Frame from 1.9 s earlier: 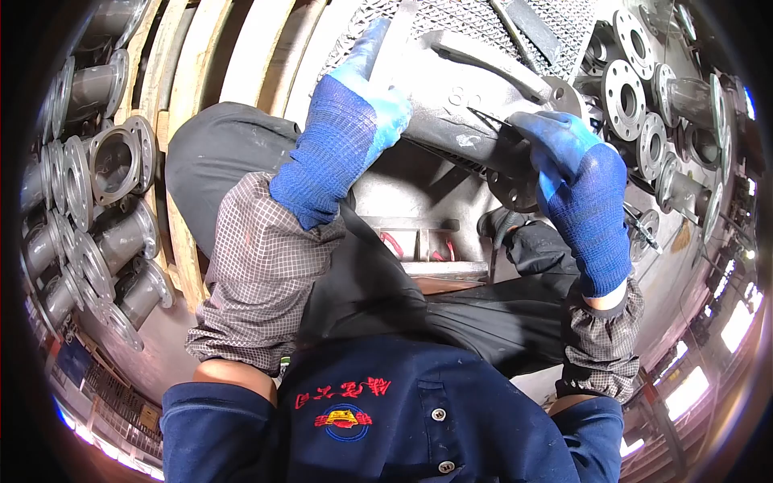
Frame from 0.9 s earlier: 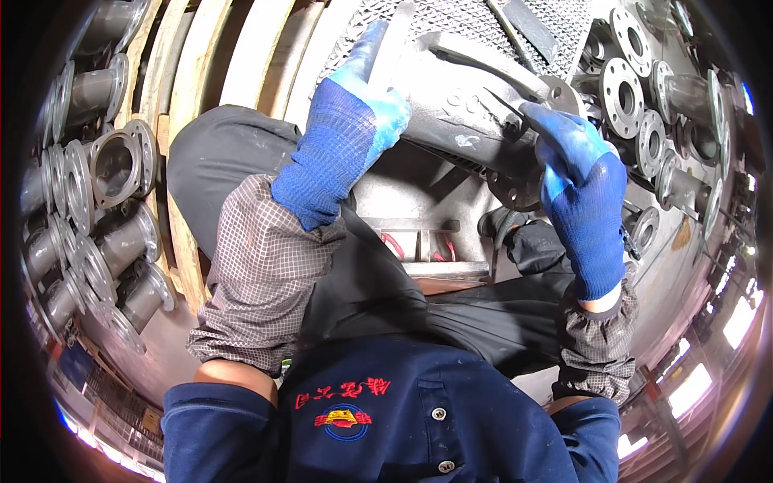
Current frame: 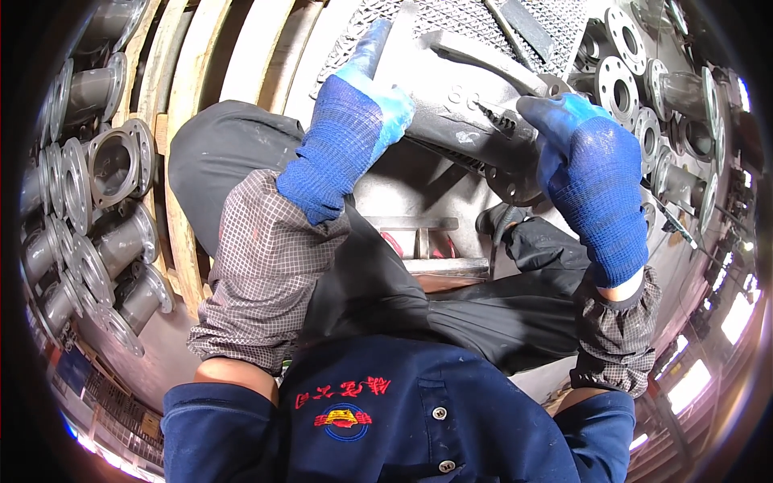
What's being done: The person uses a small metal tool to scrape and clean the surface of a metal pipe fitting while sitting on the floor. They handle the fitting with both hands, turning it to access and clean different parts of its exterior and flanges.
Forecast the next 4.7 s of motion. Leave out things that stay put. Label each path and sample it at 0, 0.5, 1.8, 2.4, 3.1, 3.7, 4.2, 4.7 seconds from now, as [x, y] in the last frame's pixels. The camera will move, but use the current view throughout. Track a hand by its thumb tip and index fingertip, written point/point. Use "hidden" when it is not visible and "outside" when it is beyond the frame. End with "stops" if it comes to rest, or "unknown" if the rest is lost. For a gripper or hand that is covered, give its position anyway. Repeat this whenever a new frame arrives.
left hand: [407, 86]/[384, 34] [408, 85]/[382, 31] [433, 95]/[398, 64] [429, 81]/[408, 70] [419, 63]/[417, 74] [428, 81]/[412, 75] [435, 94]/[401, 53] [430, 101]/[412, 74]
right hand: [561, 132]/[527, 103] [557, 132]/[524, 103] [558, 154]/[524, 114] [557, 145]/[518, 107] [558, 147]/[521, 109] [562, 144]/[525, 110] [556, 140]/[521, 107] [553, 141]/[523, 109]

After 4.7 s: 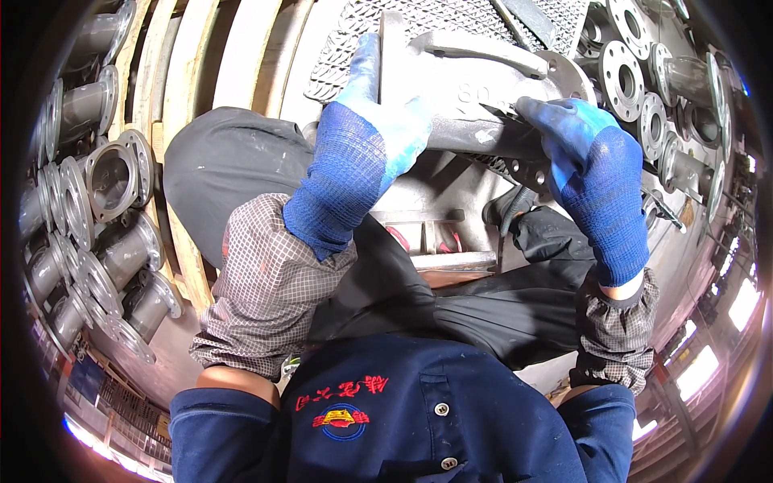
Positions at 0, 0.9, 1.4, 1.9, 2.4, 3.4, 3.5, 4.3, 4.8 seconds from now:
grey flanged pipe fitting marked 80mm: [469, 97] [483, 103] [491, 101] [491, 101] [489, 101] [475, 94] [474, 93] [480, 99] [477, 103]
thin metal scraper tool: [510, 112] [597, 77] [592, 77] [593, 75] [594, 76] [594, 78] [594, 76] [595, 79] [569, 82]
left hand: [428, 96]/[408, 68] [402, 87]/[367, 29] [469, 98]/[484, 2] [465, 85]/outside [444, 53]/[452, 9] [497, 219]/[514, 154] [500, 227]/[521, 170] [451, 153]/[467, 125] [417, 78]/[408, 60]
right hand: [559, 134]/[526, 101] [595, 101]/[606, 75] [587, 100]/[602, 76] [589, 102]/[600, 75] [590, 103]/[603, 76] [588, 100]/[602, 76] [588, 100]/[603, 76] [588, 103]/[604, 78] [581, 114]/[588, 79]

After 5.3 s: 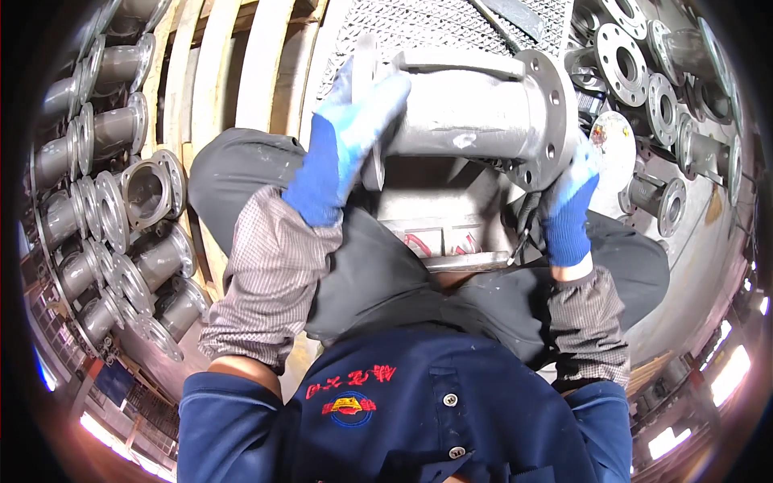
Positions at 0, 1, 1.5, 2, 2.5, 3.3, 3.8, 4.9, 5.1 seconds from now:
grey flanged pipe fitting marked 80mm: [459, 111] [423, 109] [430, 116] [416, 96] stops
thin metal scraper tool: [527, 229] [480, 207] [491, 115] [460, 100] [449, 94] stops
left hand: [392, 107]/[397, 65] [404, 110]/[319, 35] [385, 106]/[310, 36] [361, 63]/[332, 7] [360, 48]/outside [360, 50]/[335, 2] [360, 54]/[338, 8] [352, 55]/[324, 7] [357, 53]/[331, 2]
right hand: [572, 138]/[560, 122] [506, 119]/[485, 107] [527, 146]/[509, 108] [518, 128]/[477, 93] [504, 113]/[467, 86] [501, 107]/[467, 83] [502, 114]/[470, 86] stops

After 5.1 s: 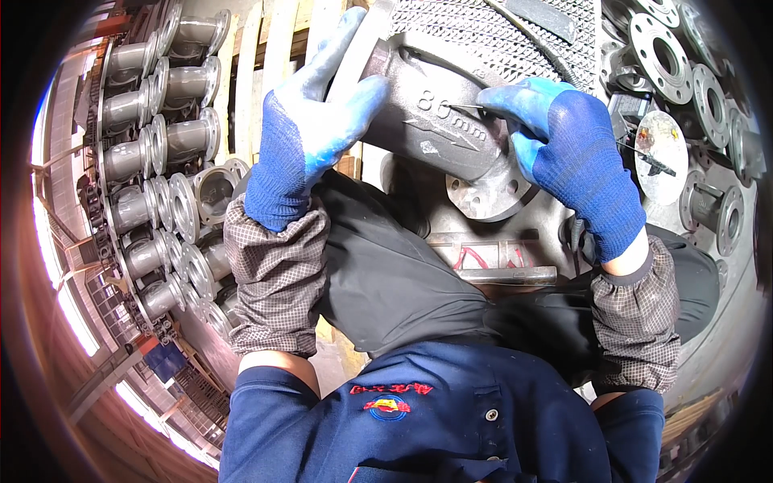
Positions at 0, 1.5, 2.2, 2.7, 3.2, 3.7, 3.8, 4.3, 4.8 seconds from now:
grey flanged pipe fitting marked 80mm: [437, 111] [445, 110] [439, 113] [492, 65] [461, 136] [475, 90] [474, 89] [477, 93] [471, 89]
thin metal scraper tool: [473, 106] [526, 235] [515, 228] [527, 190] [545, 195] [538, 191] [537, 190] [648, 107] [587, 117]
left hand: [375, 79]/[353, 35] [371, 99]/[397, 66] [339, 127]/[356, 87] [468, 118]/[442, 4] [358, 89]/[407, 49] [450, 94]/[397, 13] [442, 89]/[388, 9] [440, 78]/[379, 8] [422, 65]/[367, 8]
right hand: [530, 124]/[488, 99] [530, 181]/[536, 169] [536, 165]/[530, 146] [552, 128]/[547, 113] [578, 122]/[566, 101] [566, 126]/[561, 117] [567, 125]/[563, 117] [638, 124]/[629, 100] [589, 174]/[592, 133]

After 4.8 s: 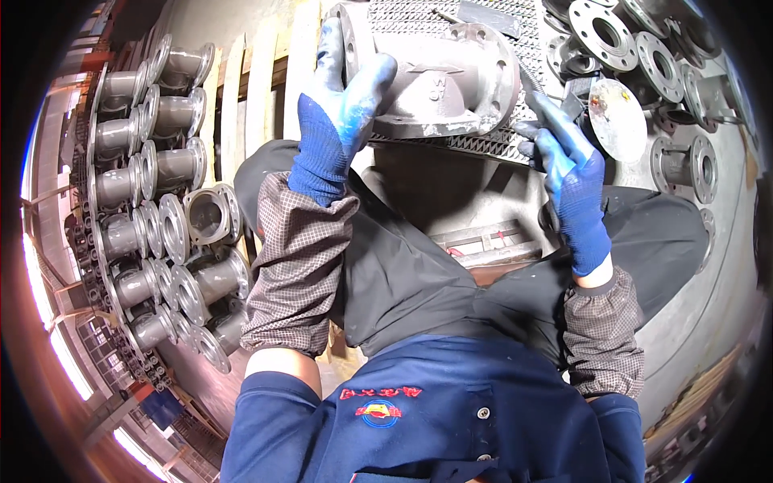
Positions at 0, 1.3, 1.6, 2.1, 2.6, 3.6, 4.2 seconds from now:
grey flanged pipe fitting marked 80mm: [429, 78] [405, 76] [409, 77] [403, 76] [403, 90] [507, 126] [474, 59]
thin metal scraper tool: [531, 85] [433, 86] [473, 92] [557, 61] [474, 17] [605, 61] [548, 30]
left hand: [385, 62]/[338, 24] [353, 73]/[358, 60] [354, 73]/[322, 35] [336, 83]/[343, 59] [406, 77]/[425, 41] [472, 80]/[475, 65] [407, 77]/[431, 104]
right hand: [545, 134]/[539, 97] [484, 128]/[445, 81] [500, 123]/[485, 94] [567, 89]/[559, 66] [480, 77]/[466, 27] [593, 82]/[590, 52] [536, 24]/[535, 14]

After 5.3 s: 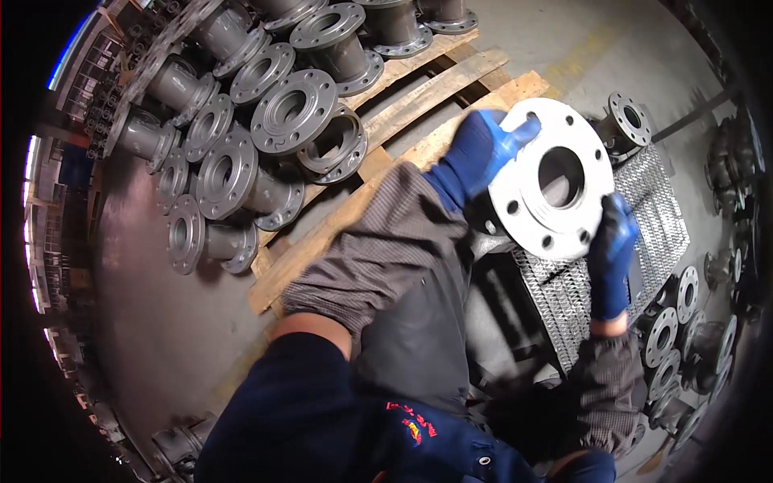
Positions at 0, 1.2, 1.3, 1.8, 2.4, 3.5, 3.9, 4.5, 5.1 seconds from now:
grey flanged pipe fitting marked 80mm: [541, 184] [347, 167] stops
thin metal scraper tool: hidden [608, 434] [607, 446] outside hidden [629, 465] [636, 459] [619, 422] [632, 325]
grey flanged pipe fitting: [710, 353] [710, 353] [710, 353] [710, 353] [710, 353] [679, 418] [675, 405] [637, 386] [568, 267]
left hand: [541, 125]/[529, 131] [388, 72]/[374, 55] [395, 38]/[389, 35] unknown
right hand: [611, 203]/[597, 194] [657, 415]/[660, 393] [667, 451]/[673, 425] outside [606, 393]/[610, 381] [640, 450]/[650, 443] [645, 445]/[649, 441] [669, 409]/[673, 402] [598, 338]/[596, 327]

